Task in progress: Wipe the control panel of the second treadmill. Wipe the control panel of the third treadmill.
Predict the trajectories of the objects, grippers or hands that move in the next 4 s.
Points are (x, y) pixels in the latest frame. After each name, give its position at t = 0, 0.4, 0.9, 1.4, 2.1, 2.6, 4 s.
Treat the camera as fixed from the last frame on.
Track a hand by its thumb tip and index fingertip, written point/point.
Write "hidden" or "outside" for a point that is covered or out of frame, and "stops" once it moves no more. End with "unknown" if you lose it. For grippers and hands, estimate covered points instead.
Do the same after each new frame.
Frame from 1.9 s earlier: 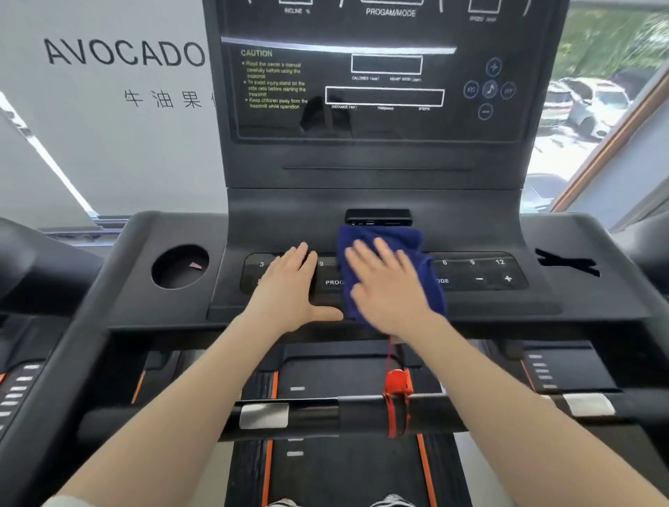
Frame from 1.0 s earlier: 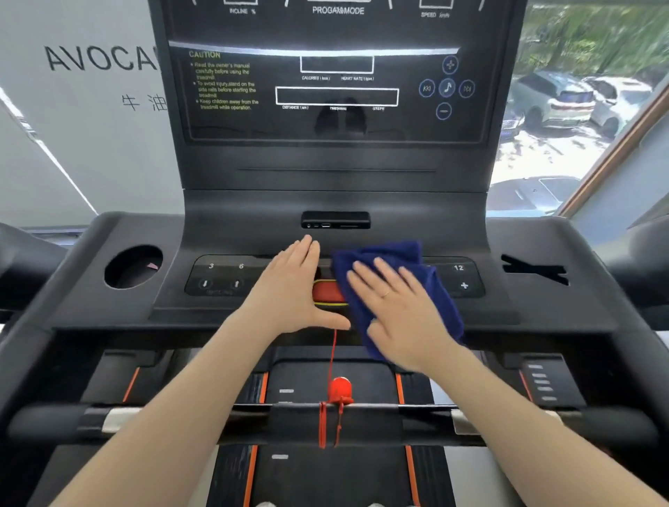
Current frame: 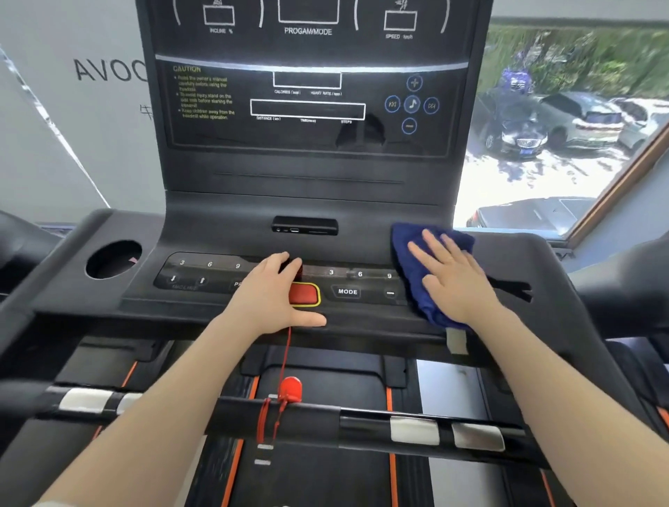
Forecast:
blue cleaning cloth: (432, 270) (364, 290) (326, 274) (229, 296) hidden hidden hidden
left hand: (329, 317)/(301, 251) (314, 317)/(300, 251) (235, 313)/(217, 242) (217, 312)/(214, 233) unknown
right hand: (427, 270)/(411, 241) (334, 296)/(330, 258) (292, 261)/(306, 258) (209, 293)/(209, 293) unknown

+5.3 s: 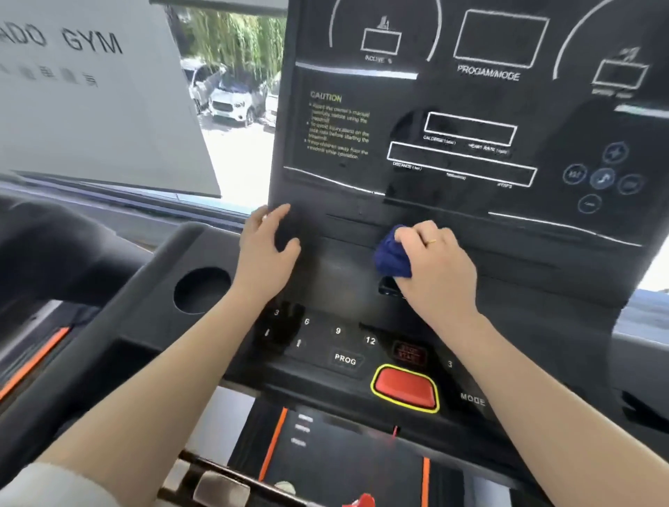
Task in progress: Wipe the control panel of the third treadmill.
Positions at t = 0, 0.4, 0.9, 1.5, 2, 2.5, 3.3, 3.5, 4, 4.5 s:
blue cleaning cloth: (397, 254) (297, 242) (286, 247) (301, 232) (283, 222) (346, 200) (353, 197) (329, 185) (383, 201) (387, 103)
left hand: (295, 238)/(289, 203) (266, 209)/(282, 175) (269, 216)/(276, 177) (269, 216)/(275, 177) (261, 196)/(276, 179) (270, 188)/(267, 154) (272, 185)/(272, 147) (273, 184)/(272, 146) (277, 171)/(276, 150) (285, 148)/(274, 121)
right hand: (407, 271)/(405, 241) (295, 238)/(285, 236) (298, 250)/(282, 239) (314, 241)/(286, 224) (297, 231)/(273, 225) (360, 215)/(337, 201) (373, 219)/(349, 189) (312, 201)/(321, 172) (389, 214)/(367, 198) (402, 116)/(375, 90)

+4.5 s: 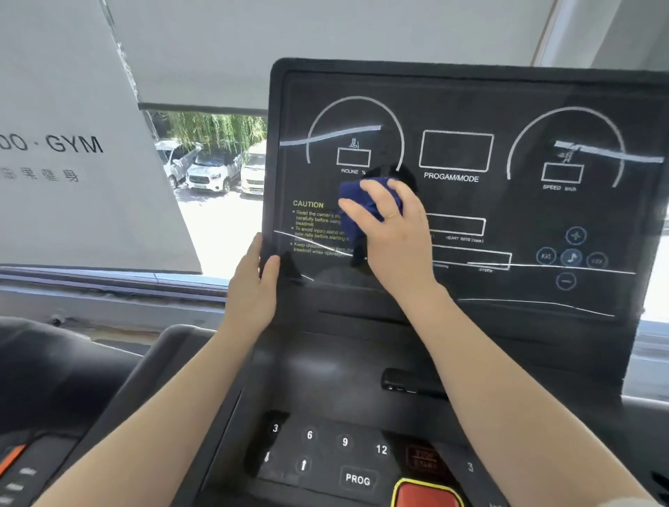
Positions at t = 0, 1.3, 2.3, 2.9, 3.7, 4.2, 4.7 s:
blue cleaning cloth: (367, 207) (295, 181) (290, 136) (306, 163) (419, 65) (426, 85) (396, 101)
left hand: (273, 254)/(260, 228) (243, 246)/(265, 230) (269, 143)/(270, 112) (274, 153)/(267, 121) (295, 185)/(271, 140) (341, 203)/(262, 144) (313, 183)/(262, 140)
right hand: (383, 218)/(354, 197) (314, 200)/(281, 176) (310, 157)/(276, 126) (325, 172)/(292, 161) (417, 91)/(406, 53) (424, 110)/(410, 78) (396, 125)/(387, 87)

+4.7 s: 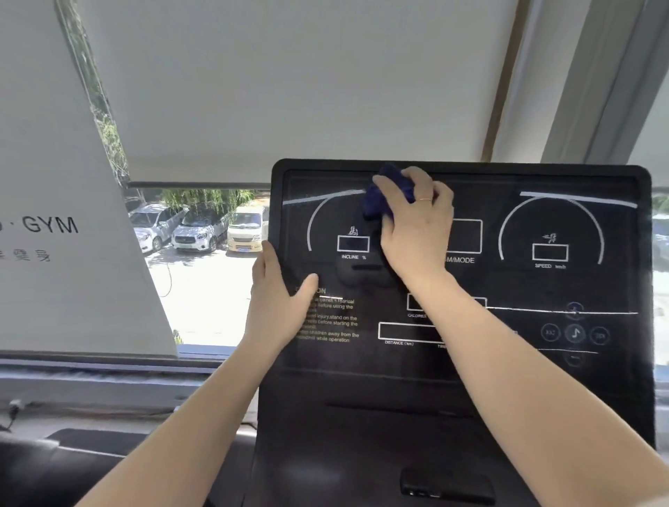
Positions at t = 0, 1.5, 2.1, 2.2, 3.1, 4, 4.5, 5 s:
blue cleaning cloth: (389, 193) (338, 254) (344, 291) (391, 258) (387, 294) (332, 379) (370, 388) (380, 375)
left hand: (315, 271)/(264, 231) (268, 283)/(266, 241) (285, 285)/(266, 238) (287, 286)/(265, 239) (283, 309)/(263, 267) (271, 355)/(261, 311) (271, 355)/(263, 310) (258, 391)/(264, 346)
right hand: (391, 214)/(380, 182) (350, 269)/(327, 246) (360, 303)/(331, 282) (404, 273)/(383, 248) (396, 316)/(372, 285) (351, 404)/(318, 384) (375, 408)/(353, 375) (381, 393)/(370, 359)

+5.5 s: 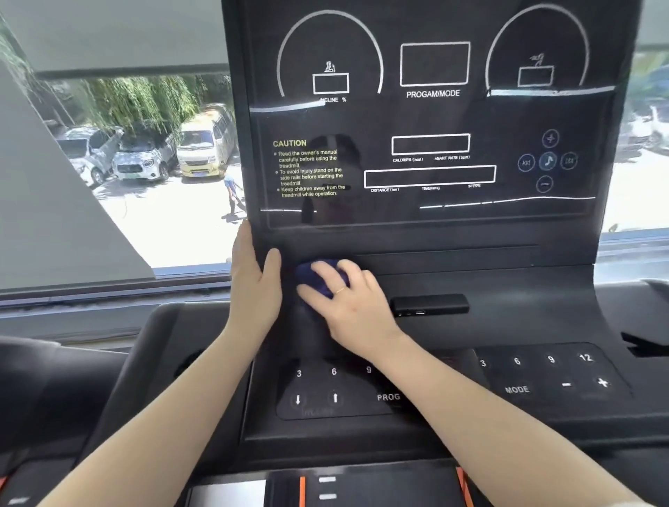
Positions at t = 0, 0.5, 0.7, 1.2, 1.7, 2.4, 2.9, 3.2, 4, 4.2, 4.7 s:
blue cleaning cloth: (322, 279) (436, 277) (379, 280) (403, 264) (420, 145) (391, 63) (341, 37) (324, 80) (397, 75) outside (415, 57)
left hand: (270, 249)/(245, 217) (330, 258)/(253, 235) (333, 254)/(253, 232) (342, 234)/(258, 206) (369, 193)/(292, 127) (368, 190)/(296, 103) (338, 169)/(271, 67) (337, 170)/(270, 68) (407, 154)/(339, 72) (406, 161)/(341, 76) (403, 162)/(341, 76)
right hand: (338, 298)/(308, 285) (444, 288)/(423, 270) (387, 285)/(364, 278) (420, 265)/(389, 258) (435, 145)/(402, 144) (408, 79)/(387, 46) (363, 53)/(336, 26) (339, 99)/(311, 72) (396, 115)/(386, 74) (455, 33)/outside (430, 87)/(415, 44)

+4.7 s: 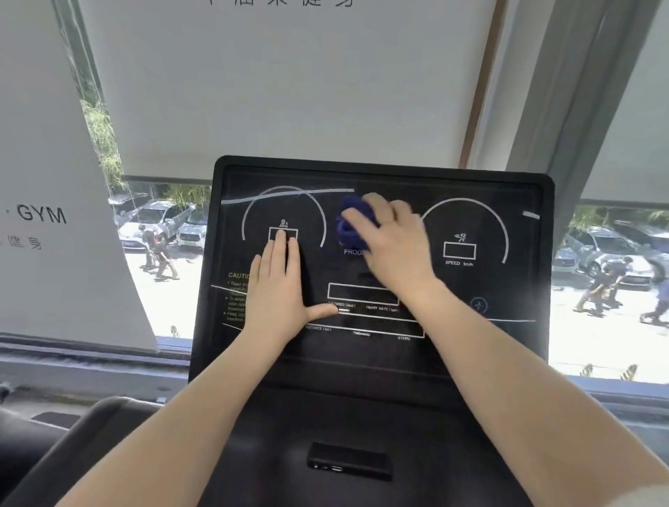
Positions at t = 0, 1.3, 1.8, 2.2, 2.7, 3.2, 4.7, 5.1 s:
blue cleaning cloth: (356, 222) (402, 213) (466, 276) (434, 347) (410, 406) (457, 395) (413, 182) (349, 214)
left hand: (338, 304)/(291, 231) (354, 304)/(321, 235) (442, 310)/(417, 258) (417, 324)/(416, 320) (396, 359)/(429, 342) (420, 403)/(426, 386) (332, 292)/(302, 222) (329, 305)/(294, 222)
right hand: (371, 245)/(356, 213) (407, 235)/(401, 205) (473, 267)/(470, 244) (477, 316)/(458, 324) (434, 388)/(411, 351) (439, 344)/(434, 355) (394, 201)/(426, 163) (311, 238)/(309, 212)

